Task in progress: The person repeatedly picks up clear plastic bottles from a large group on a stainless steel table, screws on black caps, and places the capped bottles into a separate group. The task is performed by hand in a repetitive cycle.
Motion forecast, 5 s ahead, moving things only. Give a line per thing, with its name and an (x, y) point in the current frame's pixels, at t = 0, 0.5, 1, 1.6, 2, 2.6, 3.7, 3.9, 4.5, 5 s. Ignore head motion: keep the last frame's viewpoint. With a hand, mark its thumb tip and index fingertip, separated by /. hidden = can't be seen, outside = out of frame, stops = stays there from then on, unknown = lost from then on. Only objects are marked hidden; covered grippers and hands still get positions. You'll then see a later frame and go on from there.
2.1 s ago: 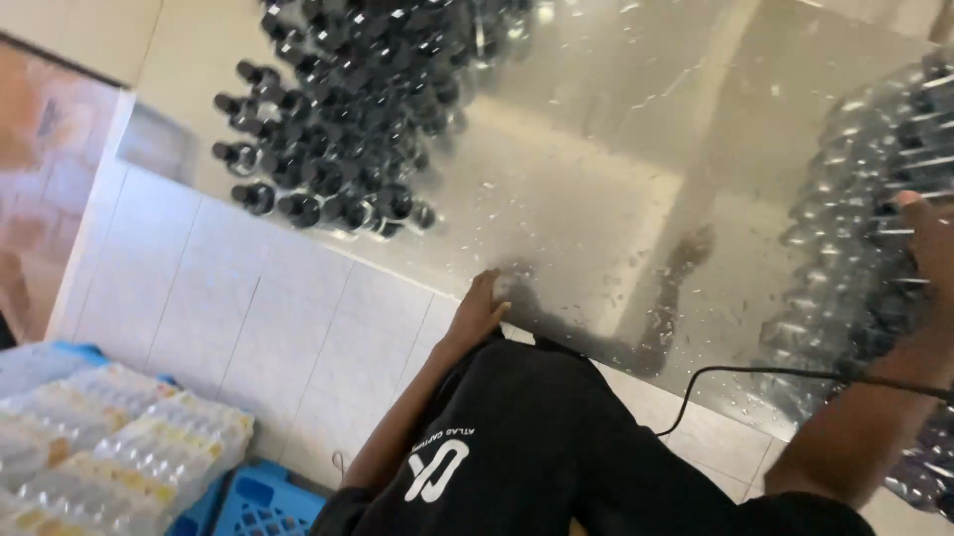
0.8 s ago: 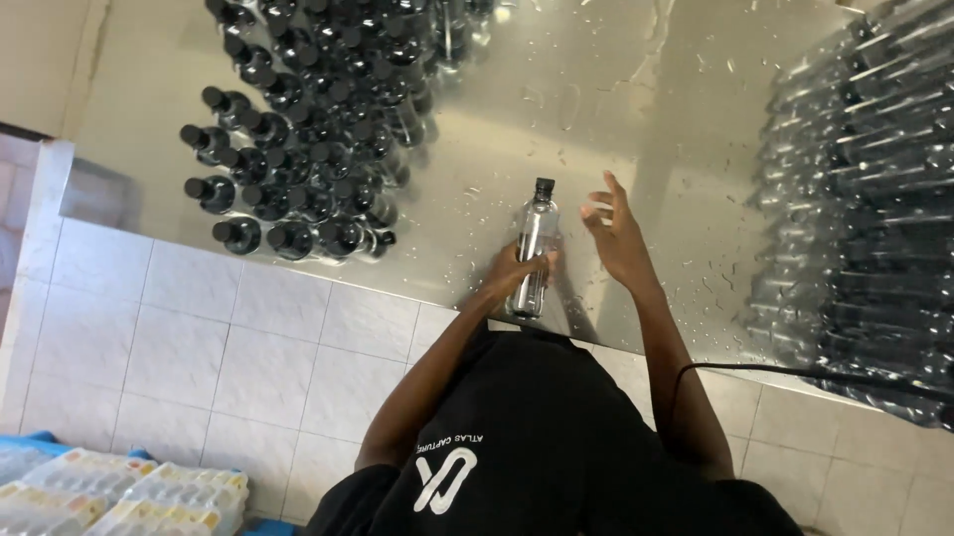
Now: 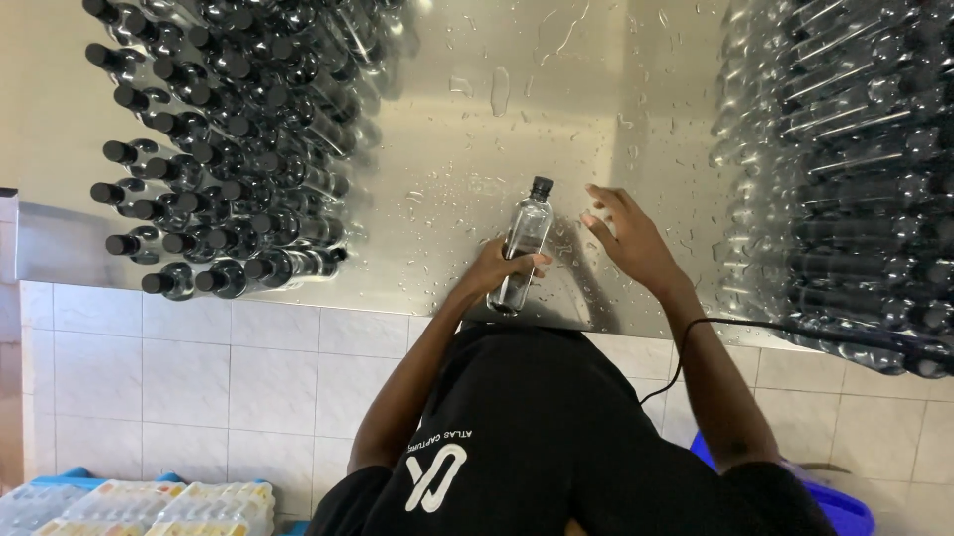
clear plastic bottle with black cap: (522, 247) (492, 280) (489, 282) (486, 299) (502, 331) (616, 259) (823, 162) (843, 146) hidden hidden
left hand: (538, 260)/(538, 249) (503, 315)/(511, 283) (498, 318)/(504, 271) (488, 331)/(491, 293) (496, 369)/(514, 352) (623, 248)/(638, 245) (645, 247)/(639, 194) (584, 267)/(571, 220) (504, 280)/(491, 238) (439, 282)/(418, 251)
right hand: (584, 216)/(588, 192) (543, 249)/(548, 224) (544, 269)/(542, 227) (537, 271)/(556, 286) (568, 327)/(578, 299) (657, 281)/(668, 299) (848, 149)/(865, 145) (878, 128)/(892, 129) (780, 91)/(817, 68) outside

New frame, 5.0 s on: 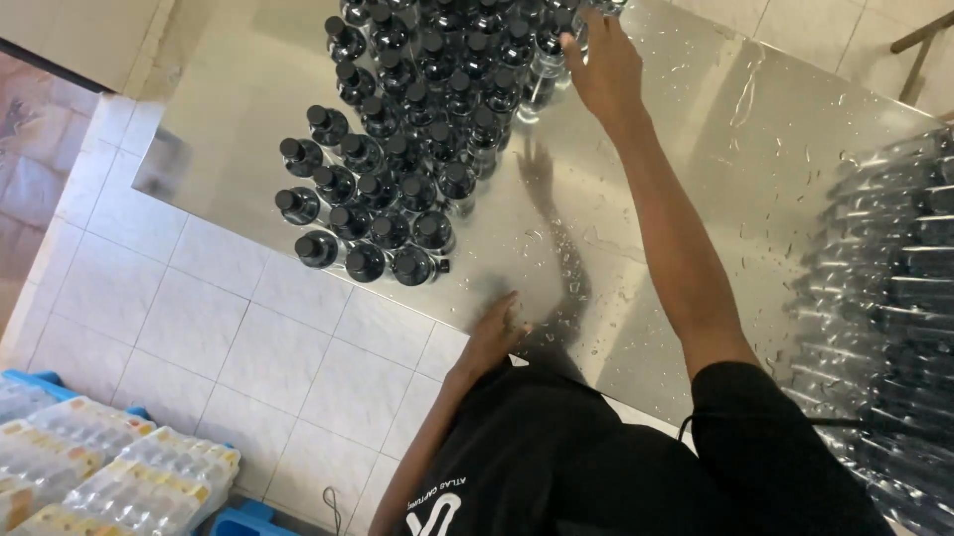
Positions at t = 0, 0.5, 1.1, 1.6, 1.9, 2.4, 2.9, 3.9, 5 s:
clear plastic bottle with black cap: (549, 71) (575, 164) (615, 297) (632, 304) (631, 315) (630, 336) (634, 380) (678, 361) (935, 362)
left hand: (531, 331)/(517, 294) (553, 272)/(524, 219) (639, 298)/(634, 299) (653, 311)/(649, 308) (642, 339)/(643, 320) (637, 369)/(640, 327) (660, 420)/(653, 403) (685, 364)/(700, 364) (646, 357)/(651, 313)
right hand: (560, 48)/(576, 17) (585, 159)/(599, 141) (708, 294)/(712, 289) (709, 339)/(707, 335) (714, 299)/(707, 275) (695, 315)/(710, 345) (693, 390)/(690, 364) (705, 392)/(712, 414) outside

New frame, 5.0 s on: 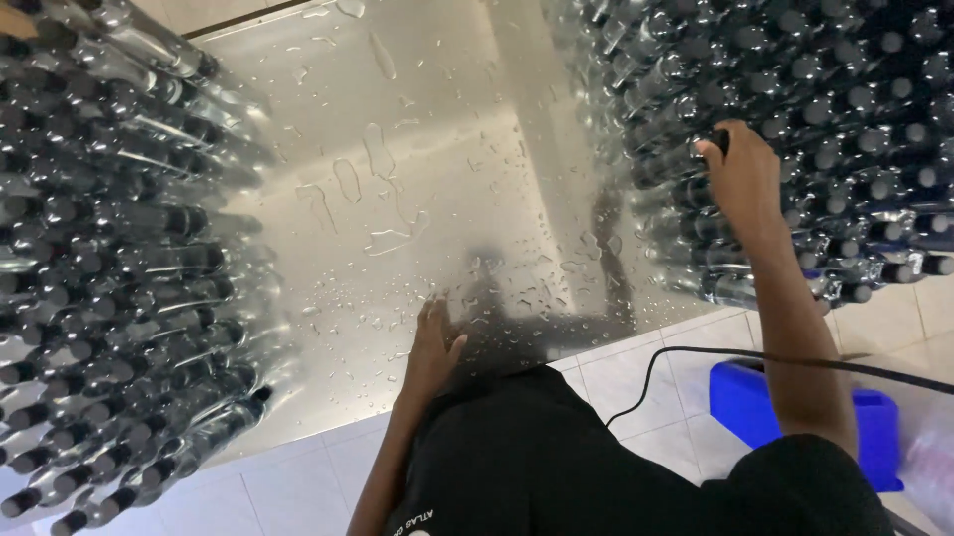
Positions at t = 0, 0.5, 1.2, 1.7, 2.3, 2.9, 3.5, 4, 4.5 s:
clear plastic bottle with black cap: hidden hidden (170, 126) (319, 334) (403, 311) (424, 311) (405, 336) (397, 378) (383, 349)
left hand: (465, 336)/(443, 296) (417, 361)/(388, 328) (354, 395)/(330, 370) (347, 370)/(321, 294) (415, 308)/(424, 298) (439, 308)/(446, 295) (424, 351)/(424, 325) (409, 401)/(420, 359) (396, 362)/(402, 342)
right hand: (699, 141)/(718, 129) (580, 128)/(602, 116) (147, 101)/(146, 80) (279, 309)/(279, 280) (489, 295)/(490, 285) (494, 290)/(493, 280) (427, 291)/(425, 258) (428, 332)/(429, 300) (429, 273)/(464, 255)

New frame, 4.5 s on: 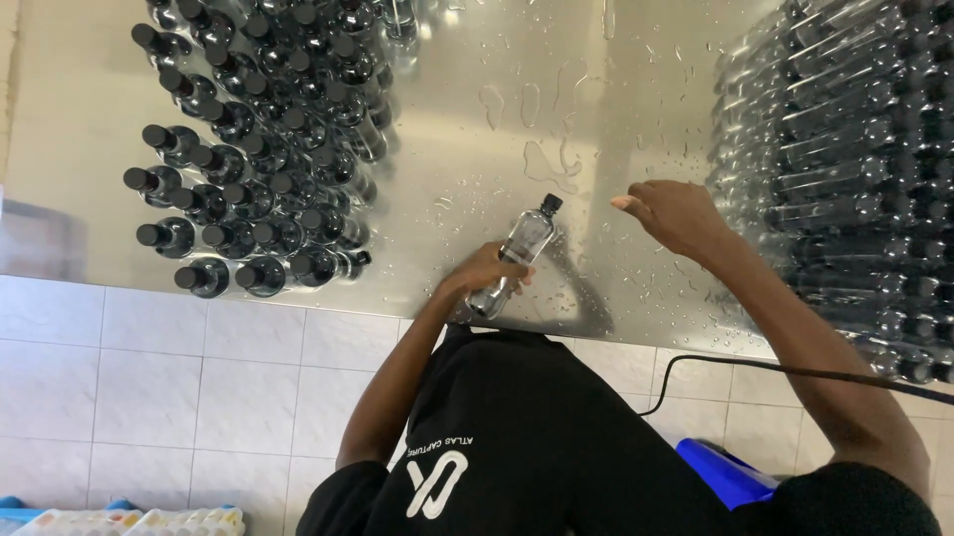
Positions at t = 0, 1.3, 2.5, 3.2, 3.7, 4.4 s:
clear plastic bottle with black cap: (514, 258) (587, 292) (732, 267) (820, 243) hidden hidden
left hand: (527, 272)/(529, 261) (591, 322)/(590, 318) (701, 292)/(730, 245) (600, 304)/(602, 262) (522, 284)/(513, 248) (465, 260)/(453, 235)
right hand: (616, 199)/(631, 204) (641, 300)/(653, 259) (780, 271)/(779, 268) (854, 238)/(879, 239) (577, 177)/(593, 134) outside

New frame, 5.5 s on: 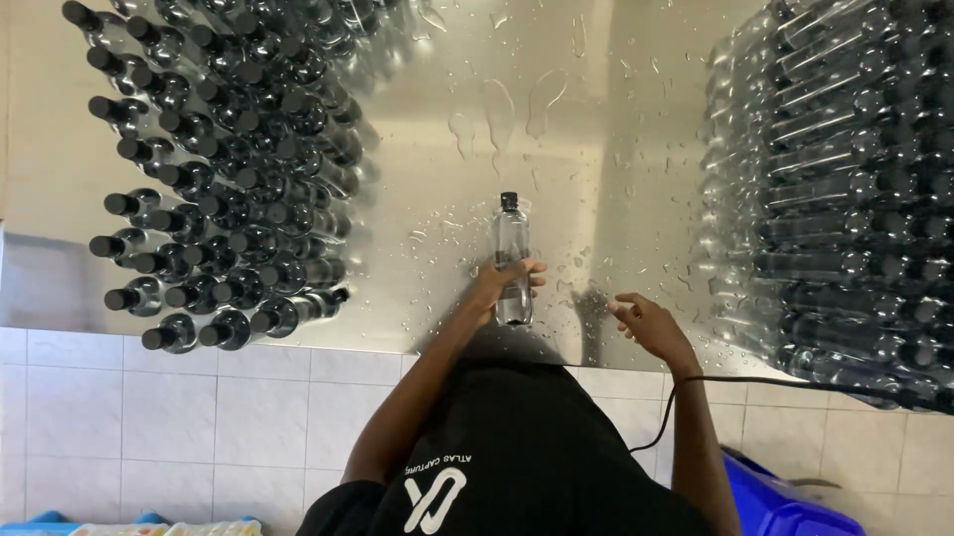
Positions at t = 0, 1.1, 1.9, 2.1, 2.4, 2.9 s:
clear plastic bottle with black cap: (513, 261) (530, 298) (504, 283) (512, 302) (519, 303) (547, 350)
left hand: (532, 262)/(530, 258) (547, 330)/(538, 296) (517, 307)/(520, 285) (520, 331)/(527, 303) (530, 337)/(538, 290) (543, 377)/(553, 374)
right hand: (611, 305)/(616, 298) (572, 246)/(605, 260) (573, 257)/(567, 226) (568, 273)/(563, 246) (573, 275)/(598, 297) (617, 327)/(621, 309)

